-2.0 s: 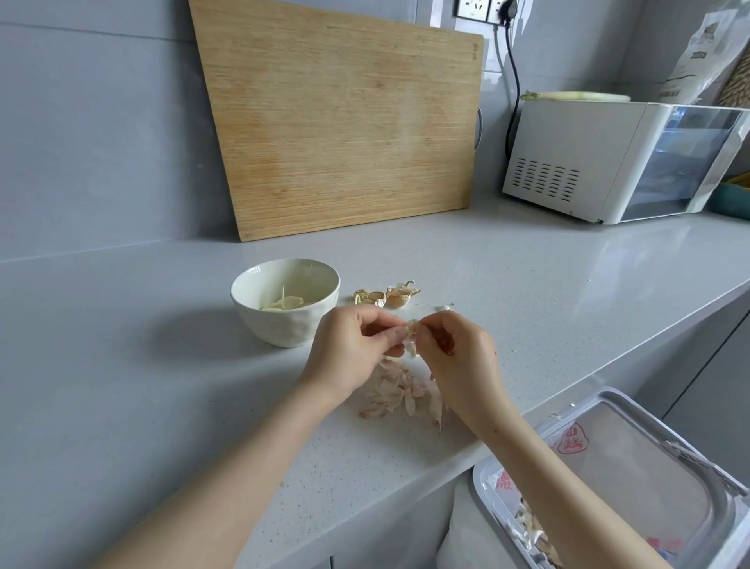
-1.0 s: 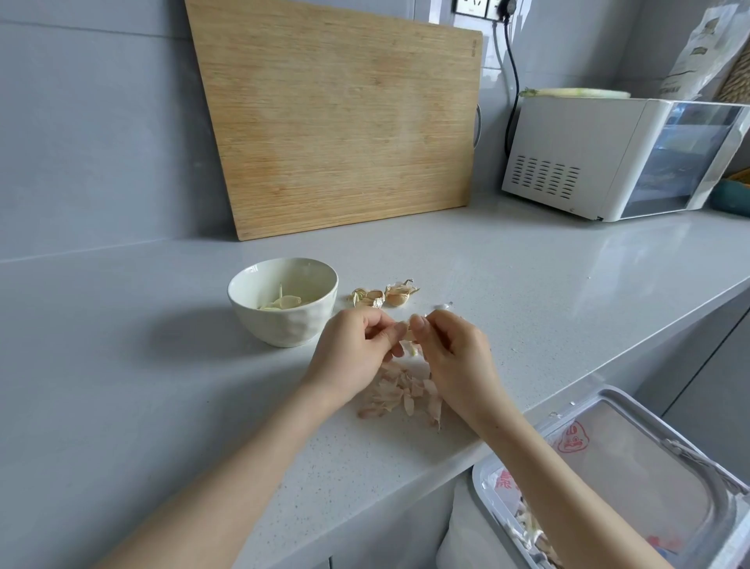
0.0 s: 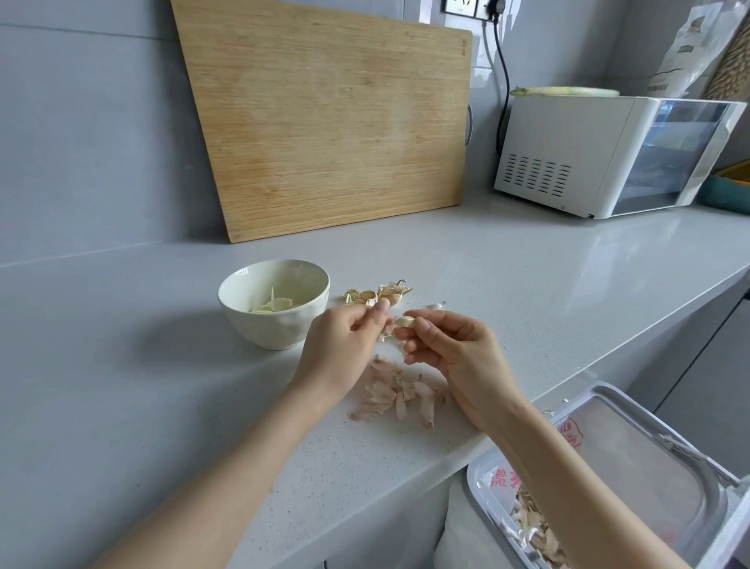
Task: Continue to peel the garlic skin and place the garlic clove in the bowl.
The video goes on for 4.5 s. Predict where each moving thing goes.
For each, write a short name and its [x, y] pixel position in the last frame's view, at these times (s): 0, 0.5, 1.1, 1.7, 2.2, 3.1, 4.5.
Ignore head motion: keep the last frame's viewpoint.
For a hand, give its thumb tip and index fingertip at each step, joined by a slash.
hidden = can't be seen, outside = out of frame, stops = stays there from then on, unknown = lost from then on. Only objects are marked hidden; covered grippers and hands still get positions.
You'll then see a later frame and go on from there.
small garlic clove: [404, 321] [396, 320] [390, 324] [396, 331] [395, 323] [386, 308] hidden
left hand: [385, 299]/[393, 320] [389, 308]/[399, 309] [388, 317]/[392, 311] [393, 331]/[397, 317] [397, 334]/[402, 313] [385, 309]/[392, 305] [403, 337]/[402, 325]
right hand: [415, 324]/[401, 320] [407, 325]/[390, 328] [404, 334]/[396, 341] [411, 334]/[406, 344] [418, 327]/[431, 354] [412, 312]/[405, 341] [432, 307]/[426, 351]

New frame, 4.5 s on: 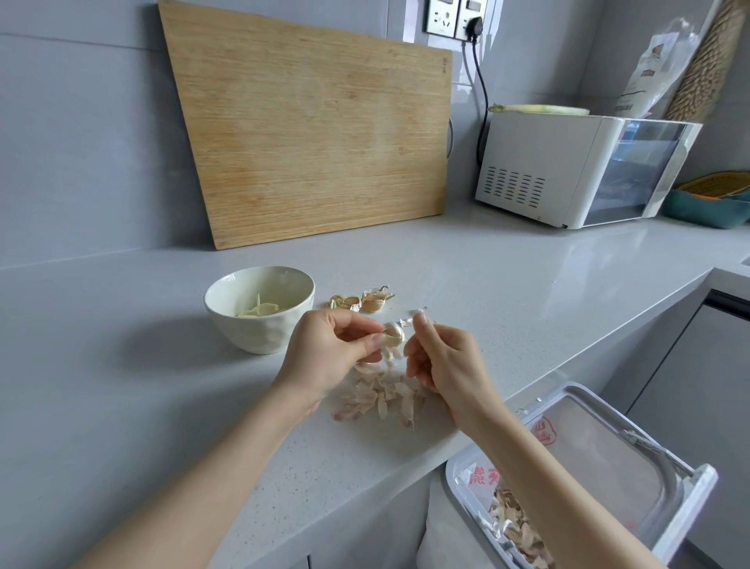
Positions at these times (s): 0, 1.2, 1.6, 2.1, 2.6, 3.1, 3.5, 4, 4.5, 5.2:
pale garlic clove: [394, 337] [381, 318] [380, 333] [364, 319] [378, 332] [372, 325] [371, 331] [371, 327] [371, 324] [362, 322]
left hand: [384, 340]/[384, 329] [376, 319]/[374, 323] [381, 342]/[386, 342] [367, 327]/[373, 338] [380, 341]/[384, 357] [385, 338]/[381, 314] [380, 347]/[380, 327] [378, 338]/[374, 326] [373, 321]/[366, 313] [360, 316]/[363, 320]
right hand: [413, 312]/[406, 354] [367, 329]/[370, 333] [380, 346]/[383, 344] [402, 320]/[392, 311] [379, 318]/[394, 347] [385, 327]/[374, 337] [388, 326]/[390, 348] [389, 322]/[388, 339] [412, 342]/[421, 358] [366, 312]/[362, 345]

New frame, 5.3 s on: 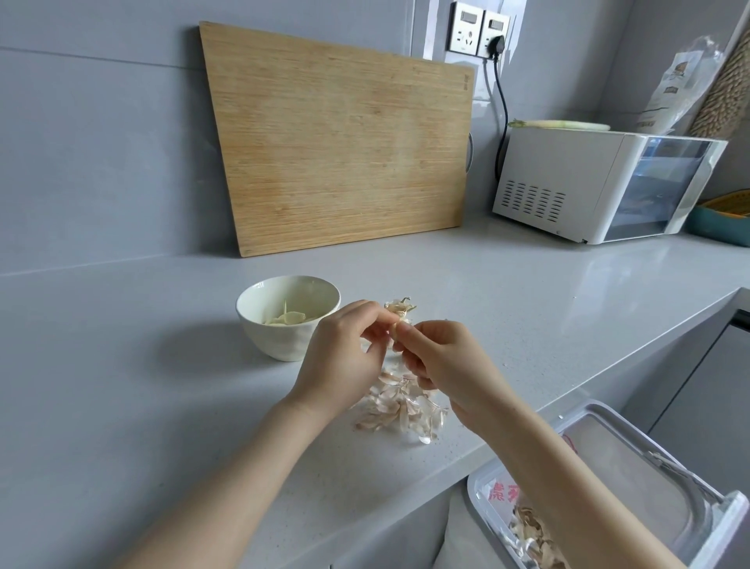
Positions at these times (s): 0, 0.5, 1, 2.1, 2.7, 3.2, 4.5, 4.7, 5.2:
pale garlic clove: [390, 333] [401, 333] [403, 337] [404, 337] [391, 326] [381, 311] hidden hidden hidden
left hand: [385, 329]/[401, 326] [402, 332]/[404, 327] [401, 334]/[410, 336] [403, 336]/[408, 331] [386, 319]/[399, 328] [378, 304]/[383, 312] [403, 326]/[410, 335] [401, 331]/[401, 347] [401, 336]/[402, 350]
right hand: [397, 323]/[395, 354] [405, 331]/[415, 357] [434, 319]/[446, 349] [419, 329]/[416, 340] [446, 346]/[441, 352] [478, 348]/[472, 357] [407, 335]/[403, 347] [411, 353]/[406, 354] [415, 372]/[415, 379]

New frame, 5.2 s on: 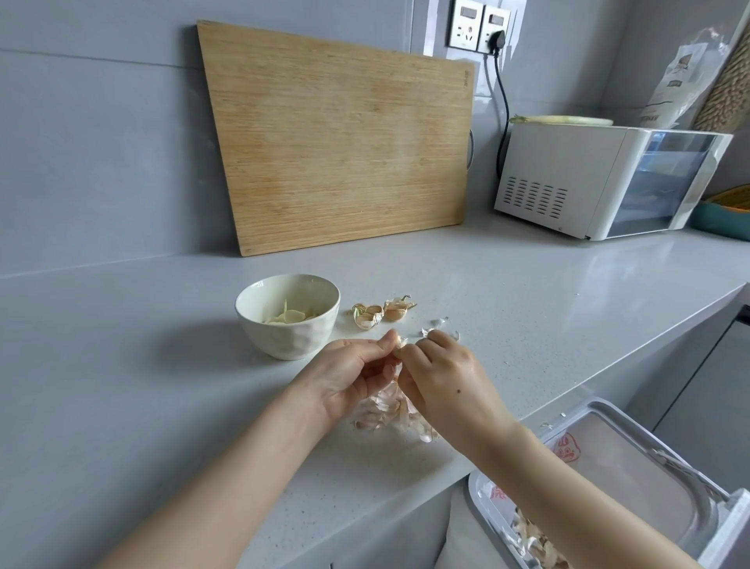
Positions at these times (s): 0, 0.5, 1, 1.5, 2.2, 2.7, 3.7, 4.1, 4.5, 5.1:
left hand: [400, 334]/[401, 348] [402, 328]/[409, 347] [404, 338]/[414, 349] [401, 341]/[414, 340] [396, 330]/[400, 327] [394, 334]/[400, 333] [398, 338]/[401, 325] [403, 341]/[407, 326] [409, 358]/[411, 327] [321, 288]/[327, 285]
right hand: [415, 370]/[415, 377] [433, 336]/[429, 347] [402, 340]/[413, 361] [425, 324]/[426, 350] [403, 337]/[398, 347] [408, 335]/[405, 351] [405, 338]/[404, 343] [398, 342]/[397, 336] [424, 342]/[421, 351] [434, 320]/[426, 329]

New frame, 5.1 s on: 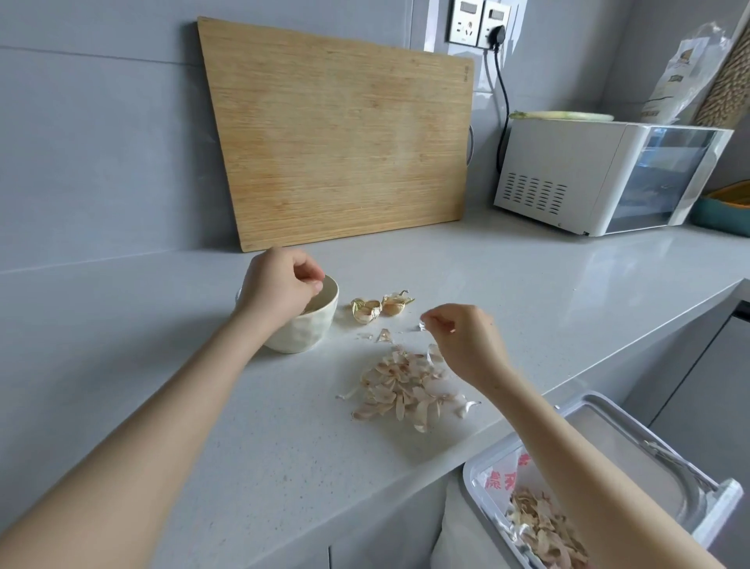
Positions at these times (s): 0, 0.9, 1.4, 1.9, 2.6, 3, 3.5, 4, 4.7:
large garlic clove: [394, 305] [399, 308] [409, 325] [411, 324] [381, 327] [400, 330] [389, 316] [383, 316] [395, 326]
left hand: [320, 283]/[325, 279] [394, 287]/[390, 302] [416, 316]/[415, 339] [401, 316]/[403, 329] [379, 320]/[391, 322] [413, 327]/[412, 318] [398, 312]/[403, 315] [391, 321]/[395, 319] [397, 331]/[412, 331]
right hand: [430, 314]/[423, 323] [406, 300]/[395, 318] [416, 316]/[410, 349] [430, 315]/[419, 340] [410, 322]/[405, 329] [410, 322]/[400, 334] [400, 326]/[393, 318] [403, 319]/[399, 324] [442, 312]/[439, 327]

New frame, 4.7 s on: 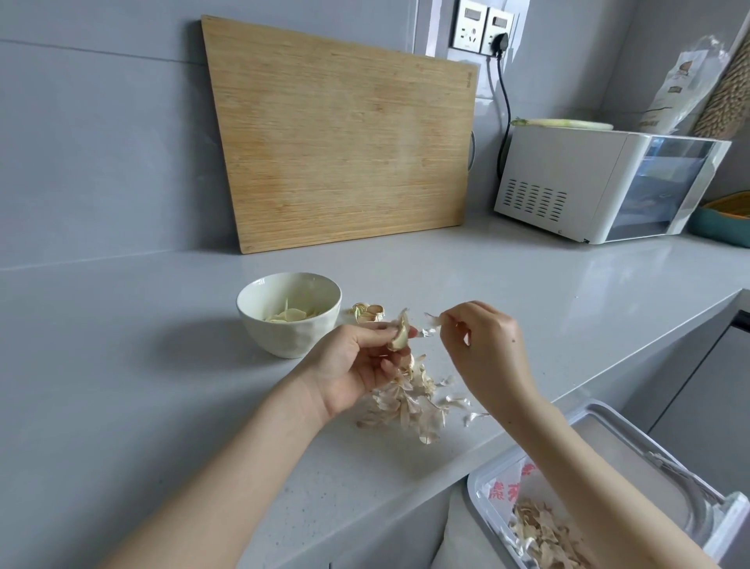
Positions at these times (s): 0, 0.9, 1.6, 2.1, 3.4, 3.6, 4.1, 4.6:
large garlic clove: [401, 332] [405, 342] [401, 332] [406, 347] [345, 267] [310, 281] hidden hidden
sprouted garlic clove: [370, 313] [370, 313] [370, 313] [370, 313] [370, 313] [370, 313] [375, 319] [399, 322]
left hand: [402, 337]/[418, 338] [417, 341]/[410, 334] [396, 335]/[406, 335] [407, 346]/[405, 346] [337, 262]/[339, 270] [298, 273]/[297, 278] [310, 282]/[316, 284] [407, 320]/[400, 337]
right hand: [448, 318]/[444, 333] [423, 320]/[420, 348] [406, 326]/[412, 346] [441, 312]/[439, 337] [418, 308]/[408, 311] [387, 301]/[382, 288] [383, 313]/[387, 324] [400, 326]/[405, 338]

